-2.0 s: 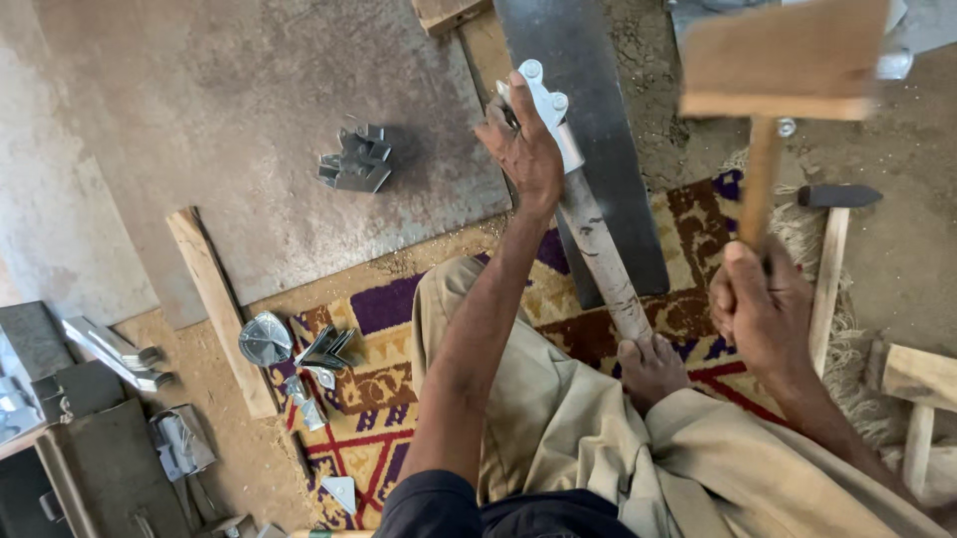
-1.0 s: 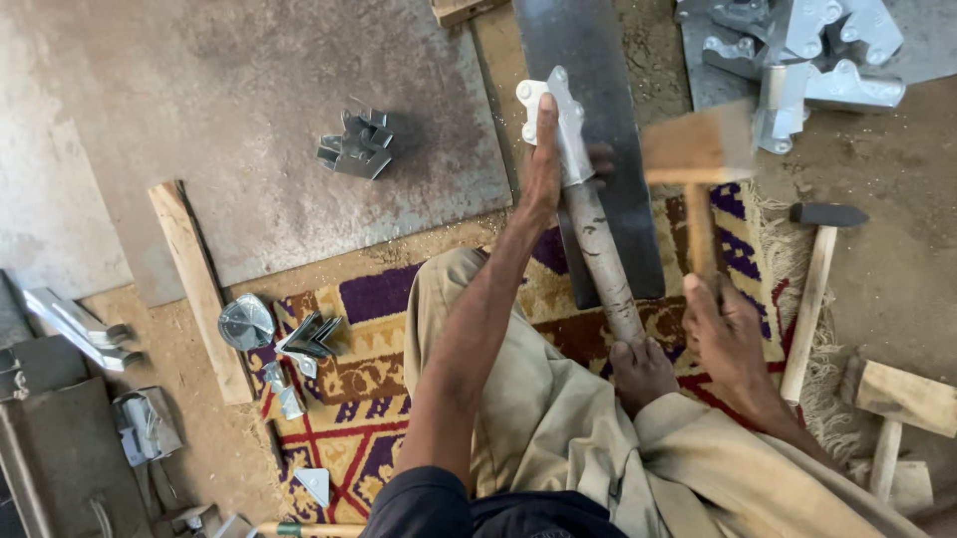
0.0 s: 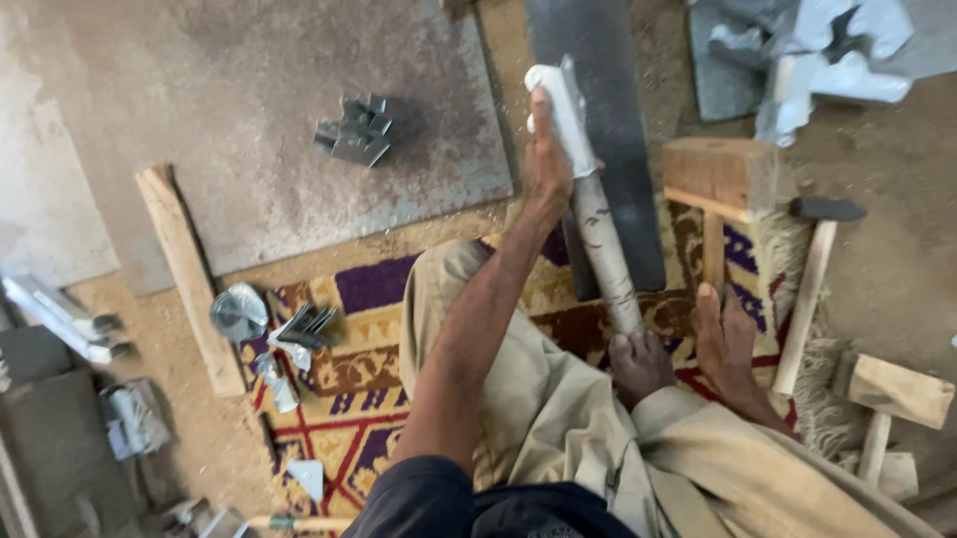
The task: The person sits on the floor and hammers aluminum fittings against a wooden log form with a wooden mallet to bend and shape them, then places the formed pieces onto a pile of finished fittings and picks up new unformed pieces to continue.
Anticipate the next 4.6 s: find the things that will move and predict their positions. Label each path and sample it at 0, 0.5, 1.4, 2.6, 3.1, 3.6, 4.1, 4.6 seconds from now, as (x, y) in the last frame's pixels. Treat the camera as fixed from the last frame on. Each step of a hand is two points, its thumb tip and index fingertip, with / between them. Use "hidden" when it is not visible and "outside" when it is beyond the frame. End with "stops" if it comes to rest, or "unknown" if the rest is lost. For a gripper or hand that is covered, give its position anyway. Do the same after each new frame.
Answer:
wooden mallet: (718, 197) (742, 258) (729, 258) (764, 251) (755, 253) (758, 253) (752, 256) (743, 257)
aluminum fitting: (565, 117) outside (729, 47) stops
aluminum fitting: hidden hidden hidden hidden (358, 148) (397, 187) (399, 184) (577, 170)
left hand: (536, 109)/(578, 123) outside (628, 114)/(544, 83) (568, 131)/(543, 95) (393, 172)/(332, 141) (398, 168)/(346, 156) (382, 180)/(378, 182) (572, 157)/(556, 160)
right hand: (703, 297)/(705, 301) (606, 346)/(607, 336) (694, 351)/(733, 341) (706, 350)/(710, 342) (704, 352)/(731, 367) (708, 355)/(732, 367) (698, 345)/(719, 350) (716, 334)/(718, 352)

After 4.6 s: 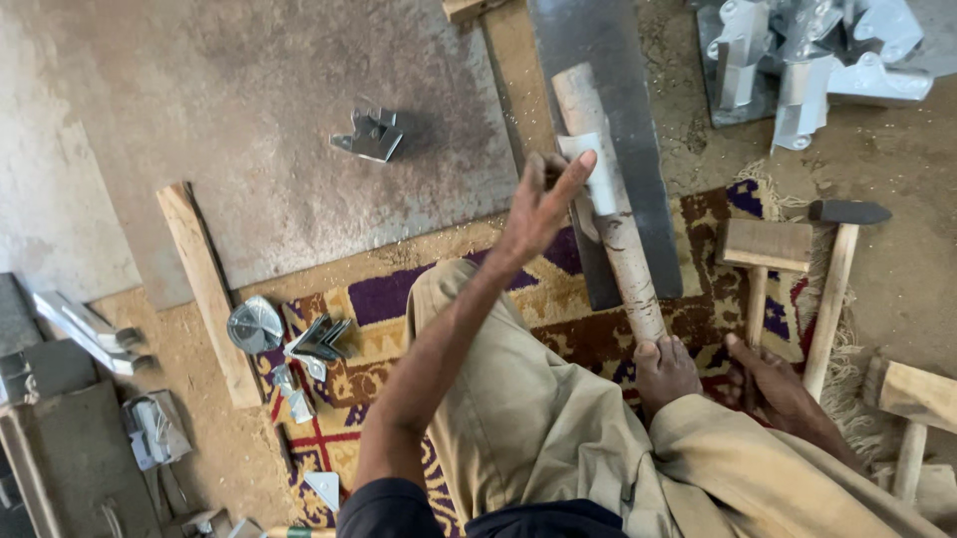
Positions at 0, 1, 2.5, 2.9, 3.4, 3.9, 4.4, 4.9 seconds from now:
wooden mallet: (763, 260) (883, 96) (790, 127) (886, 120) (653, 147) (672, 120) (638, 166) (715, 265)
left hand: (584, 164)/(567, 167) (528, 106)/(565, 138) (542, 115)/(579, 131) (537, 123)/(563, 138) (529, 120)/(558, 133) (520, 96)/(575, 103) (539, 95)/(578, 85) (570, 178)/(621, 163)
right hand: (736, 340)/(739, 359) (814, 279)/(756, 283) (693, 264)/(707, 249) (783, 271)/(761, 271) (672, 253)/(685, 262) (698, 246)/(687, 239) (675, 277)/(686, 265) (727, 354)/(742, 366)

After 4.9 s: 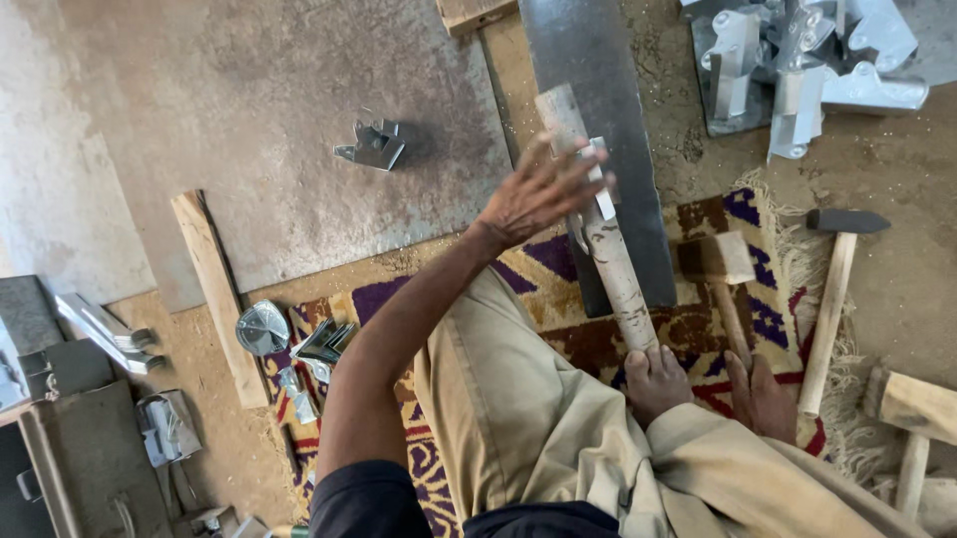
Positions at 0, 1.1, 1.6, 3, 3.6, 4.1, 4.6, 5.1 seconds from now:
wooden mallet: (718, 272) (903, 166) (781, 224) (747, 148) (675, 172) (650, 168) (755, 161) (661, 185)
aluminum fitting: (594, 182) (583, 161) (581, 163) (566, 147) (566, 157) (567, 157) (565, 131) (561, 133)
left hand: (569, 186)/(618, 171) (539, 135)/(538, 141) (549, 136)/(540, 119) (525, 108)/(548, 120) (528, 125)/(553, 136) (536, 122)/(558, 135) (555, 116)/(536, 84) (529, 109)/(526, 96)
right hand: (729, 362)/(746, 374) (802, 331)/(761, 337) (702, 307)/(698, 321) (719, 280)/(708, 294) (690, 297)/(693, 322) (678, 278)/(684, 293) (706, 287)/(696, 287) (675, 300)/(689, 310)

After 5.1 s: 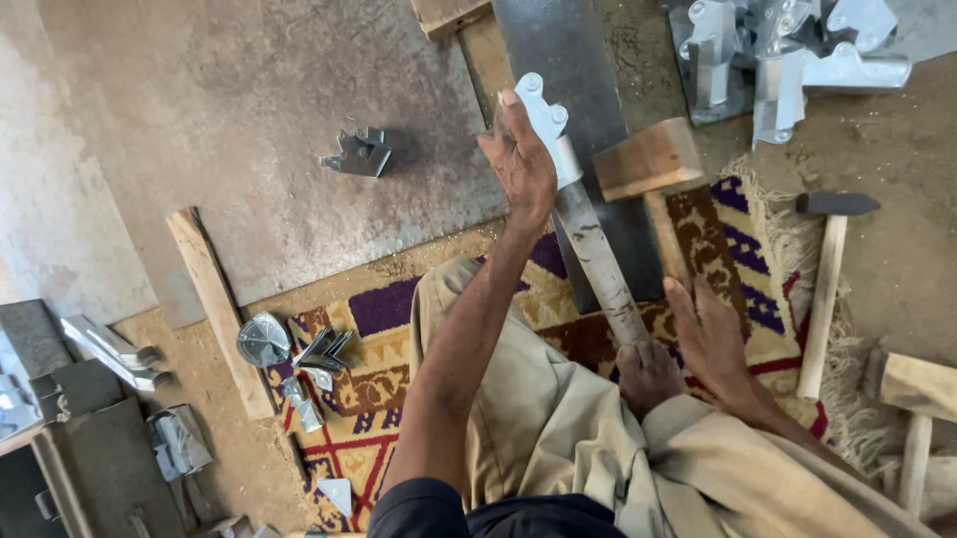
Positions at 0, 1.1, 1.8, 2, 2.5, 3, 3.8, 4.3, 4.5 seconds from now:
wooden mallet: (650, 176) (633, 206) (759, 252) (756, 252) (751, 254) (765, 251) (795, 247) (779, 250) (773, 250)
aluminum fitting: (547, 130) (557, 120) (480, 37) (510, 45) (707, 113) stops
aluminum fitting: hidden hidden hidden hidden hidden (363, 161) (374, 180) (387, 188) (469, 186)
left hand: (512, 108)/(510, 95) (531, 122)/(576, 120) (440, 3)/(508, 26) (473, 9)/(539, 35) (726, 103)/(684, 48) (459, 135)/(416, 104) (417, 166)/(362, 158) (385, 176)/(370, 167) (434, 180)/(440, 163)
right hand: (670, 291)/(685, 300) (668, 296)/(697, 311) (670, 344)/(675, 335) (729, 360)/(728, 322) (732, 349)/(727, 319) (642, 356)/(642, 339) (744, 349)/(755, 322) (731, 352)/(728, 318) (738, 349)/(721, 319)

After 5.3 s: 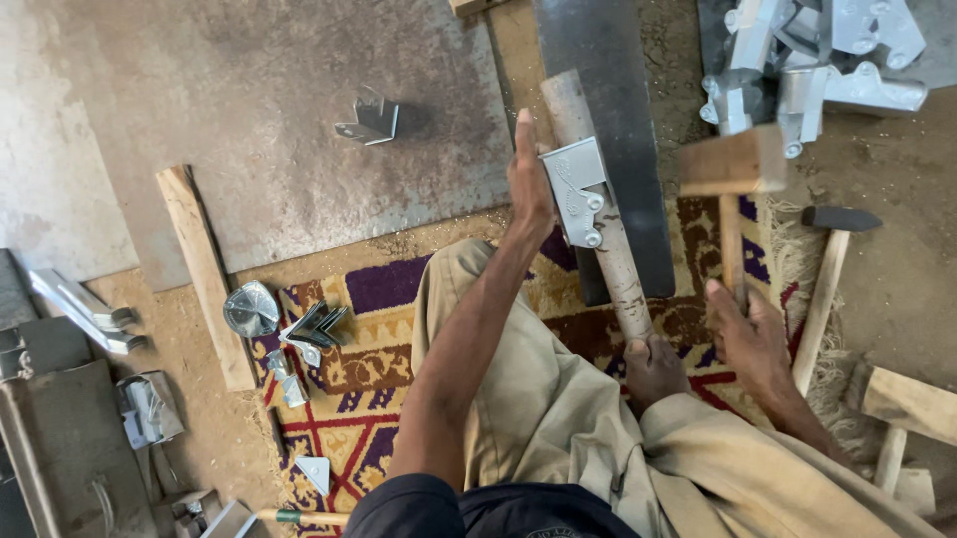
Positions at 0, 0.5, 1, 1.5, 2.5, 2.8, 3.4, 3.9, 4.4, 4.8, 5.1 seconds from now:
wooden mallet: (730, 182) (688, 125) (909, 126) (665, 144) (723, 118) (685, 122) (682, 145) (677, 104) (624, 164) (724, 245) (702, 266)
aluminum fitting: (577, 188) (591, 189) (602, 182) (591, 187) (591, 187) (588, 184) (579, 183) (581, 177) (579, 182) (577, 173) (555, 128)
left hand: (522, 122)/(558, 163) (525, 116)/(553, 137) (531, 109)/(551, 133) (528, 112)/(558, 121) (532, 130)/(554, 135) (516, 114)/(553, 125) (509, 105)/(568, 113) (515, 101)/(575, 112) (527, 101)/(581, 100) (535, 126)/(506, 89) (530, 141)/(589, 125)
right hand: (715, 287)/(718, 307) (706, 258)/(691, 277) (780, 269)/(741, 280) (714, 250)/(696, 275) (706, 253)/(693, 278) (697, 243)/(693, 274) (687, 258)/(689, 270) (682, 243)/(675, 273) (667, 260)/(675, 256) (723, 336)/(733, 345) (710, 354)/(728, 359)

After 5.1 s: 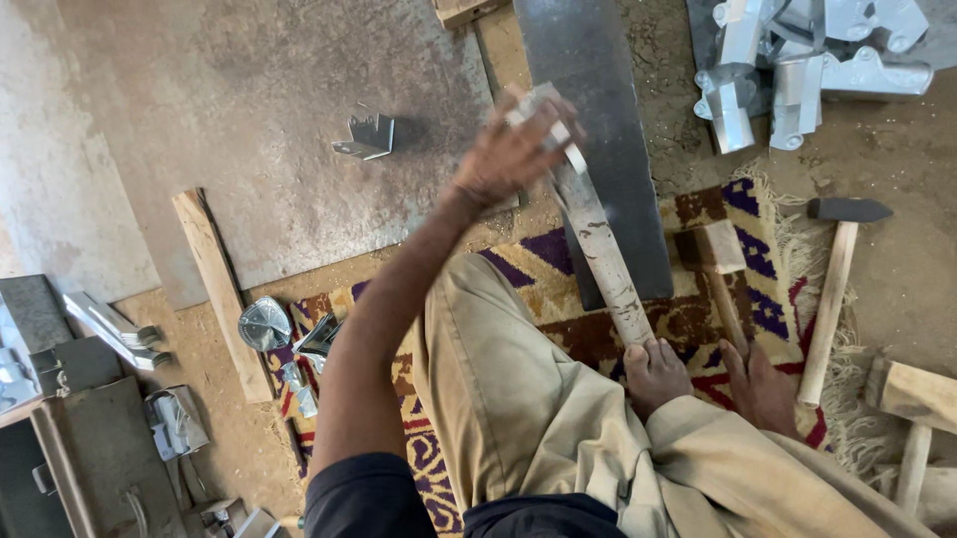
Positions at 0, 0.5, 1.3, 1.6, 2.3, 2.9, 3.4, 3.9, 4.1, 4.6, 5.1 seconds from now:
wooden mallet: (712, 262) (715, 229) (715, 177) (668, 206) (671, 215) (771, 137) (854, 133) (644, 191) (793, 166) (668, 166) (712, 142)
aluminum fitting: (550, 131) (539, 148) (565, 151) (572, 150) (571, 165) (570, 141) (565, 145) (557, 151) (565, 160) (560, 161) (557, 130)
left hand: (527, 146)/(583, 128) (523, 131)/(487, 129) (545, 138)/(526, 106) (527, 126)/(552, 126) (525, 138)/(541, 133) (525, 110)/(528, 119) (528, 120)/(536, 121) (523, 125)/(544, 133) (521, 123)/(547, 144) (526, 128)/(547, 151) (526, 111)/(528, 109)
right hand: (724, 352)/(744, 355) (721, 323)/(725, 335) (722, 297)/(713, 320) (703, 304)/(693, 314) (685, 306)/(692, 328) (761, 287)/(733, 308) (763, 275)/(735, 297) (687, 292)/(695, 301) (706, 289)/(705, 307) (687, 282)/(691, 295) (711, 284)/(706, 300)

